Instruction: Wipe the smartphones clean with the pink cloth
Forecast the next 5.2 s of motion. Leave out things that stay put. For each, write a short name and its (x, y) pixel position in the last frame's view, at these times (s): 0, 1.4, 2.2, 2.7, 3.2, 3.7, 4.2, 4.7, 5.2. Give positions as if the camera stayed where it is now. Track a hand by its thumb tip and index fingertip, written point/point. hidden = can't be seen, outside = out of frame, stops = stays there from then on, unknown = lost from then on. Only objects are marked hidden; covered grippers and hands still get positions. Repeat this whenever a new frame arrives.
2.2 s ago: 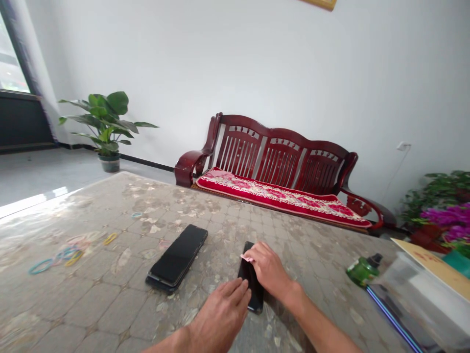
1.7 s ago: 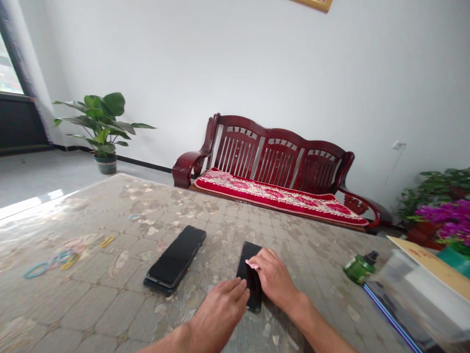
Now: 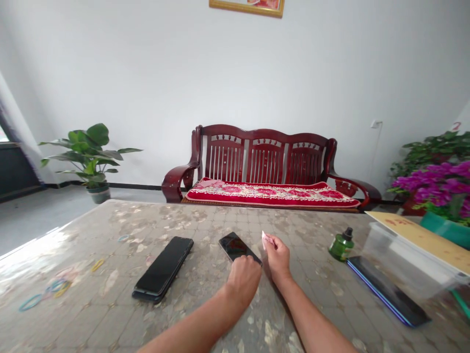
small pink cloth: (266, 239) (250, 248) (244, 267) (241, 252) (238, 245) (242, 256) (249, 247) (250, 251) (245, 253)
right hand: (264, 238)/(263, 236) (250, 249)/(245, 250) (249, 263)/(240, 269) (245, 250)/(238, 256) (240, 244)/(234, 250) (246, 255)/(238, 261) (251, 249)/(245, 254) (253, 252)/(246, 257) (248, 254)/(240, 258)

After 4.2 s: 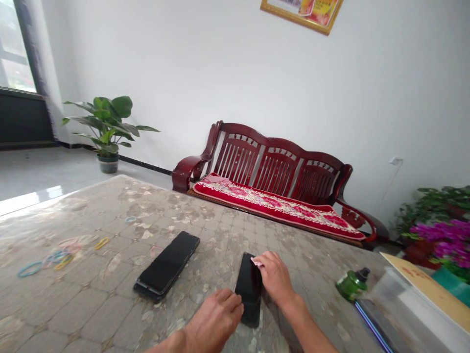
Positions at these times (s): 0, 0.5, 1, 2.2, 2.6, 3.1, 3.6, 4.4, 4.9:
small pink cloth: (256, 262) (256, 267) (252, 268) (251, 260) (249, 257) (245, 258) (249, 255) (258, 254) (257, 254)
left hand: (235, 324)/(238, 321) (235, 321)/(238, 322) (234, 320)/(238, 322) (238, 317)/(238, 320) (239, 319)/(238, 320) (239, 319)/(238, 320) (240, 320)/(238, 319) (244, 324)/(248, 309) (243, 326)/(249, 308)
right hand: (259, 265)/(251, 268) (260, 269)/(251, 272) (255, 269)/(246, 272) (253, 261)/(244, 264) (252, 258)/(244, 262) (249, 260)/(241, 263) (251, 256)/(243, 258) (264, 254)/(258, 257) (260, 254)/(254, 257)

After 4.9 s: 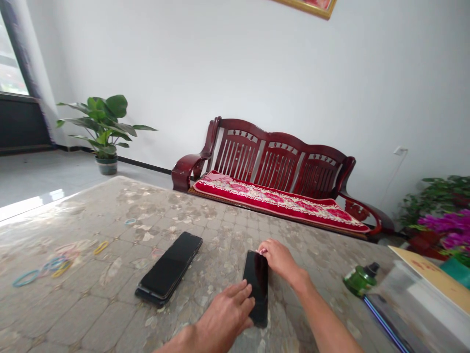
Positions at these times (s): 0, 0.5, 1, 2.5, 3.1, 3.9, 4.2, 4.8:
small pink cloth: (261, 252) (268, 262) (269, 271) (244, 257) (241, 266) (245, 252) (249, 256) (257, 252)
right hand: (265, 251)/(258, 254) (269, 261)/(266, 265) (270, 270)/(267, 278) (249, 254)/(241, 258) (245, 262)/(243, 268) (247, 257)/(246, 263) (252, 257)/(246, 262) (259, 253)/(253, 259)

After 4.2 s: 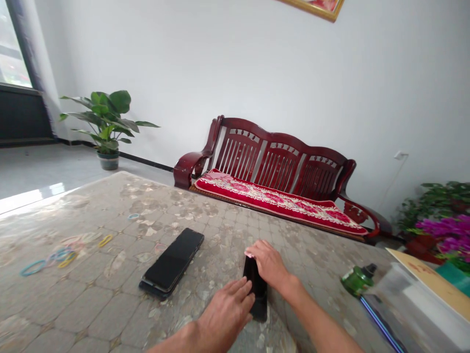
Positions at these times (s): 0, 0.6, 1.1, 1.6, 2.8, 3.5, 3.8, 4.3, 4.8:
black smartphone: (255, 285) (255, 283) (255, 283) (253, 279) (256, 274) (249, 275) (256, 280) (259, 281) (259, 282)
small pink cloth: (250, 254) (257, 250) (260, 254) (275, 257) (282, 252) (274, 254) (273, 255) (271, 257) (258, 272)
left hand: (251, 318)/(255, 301) (248, 318)/(255, 303) (247, 317)/(255, 302) (248, 312)/(253, 297) (234, 271)/(251, 256) (233, 305)/(239, 279) (236, 309)/(247, 295) (240, 309)/(255, 307) (243, 317)/(255, 313)
right hand: (253, 255)/(247, 260) (260, 251)/(254, 257) (263, 256)/(255, 259) (273, 257)/(269, 254) (282, 251)/(276, 249) (274, 252)/(270, 249) (271, 253)/(266, 251) (270, 256)/(265, 253) (260, 270)/(253, 271)

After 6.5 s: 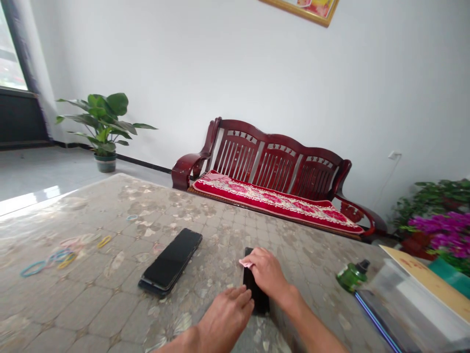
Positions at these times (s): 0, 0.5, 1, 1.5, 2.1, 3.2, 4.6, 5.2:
black smartphone: (256, 280) (256, 280) (255, 276) (254, 277) (251, 278) (246, 269) (246, 267) (254, 263)
small pink cloth: (246, 263) (249, 271) (254, 267) (254, 275) (259, 254) (256, 252) (254, 254) (269, 244)
right hand: (251, 260)/(242, 264) (255, 268)/(244, 271) (259, 266)/(249, 271) (258, 273)/(248, 275) (256, 253)/(253, 250) (254, 250)/(250, 247) (259, 255)/(251, 251) (270, 247)/(263, 242)

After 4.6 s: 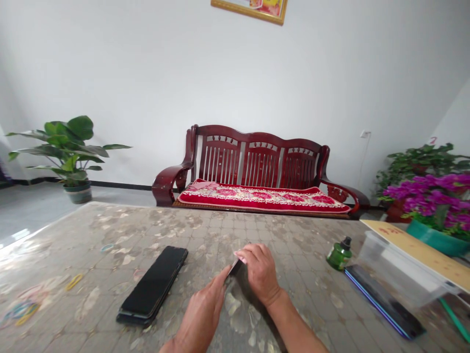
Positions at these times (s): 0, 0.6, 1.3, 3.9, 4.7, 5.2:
black smartphone: (234, 272) (243, 266) (237, 272) (229, 256) (242, 265) (243, 270)
small pink cloth: (240, 257) (256, 243) (254, 241) (250, 271) (235, 282) (245, 262)
left hand: (223, 288)/(235, 269) (223, 293)/(236, 274) (227, 296)/(238, 275) (224, 240)/(237, 241) (232, 244)/(251, 264) (233, 246)/(256, 267)
right hand: (245, 257)/(237, 254) (257, 245)/(250, 242) (252, 241)/(252, 235) (254, 274)/(241, 268) (243, 276)/(231, 276) (251, 259)/(242, 258)

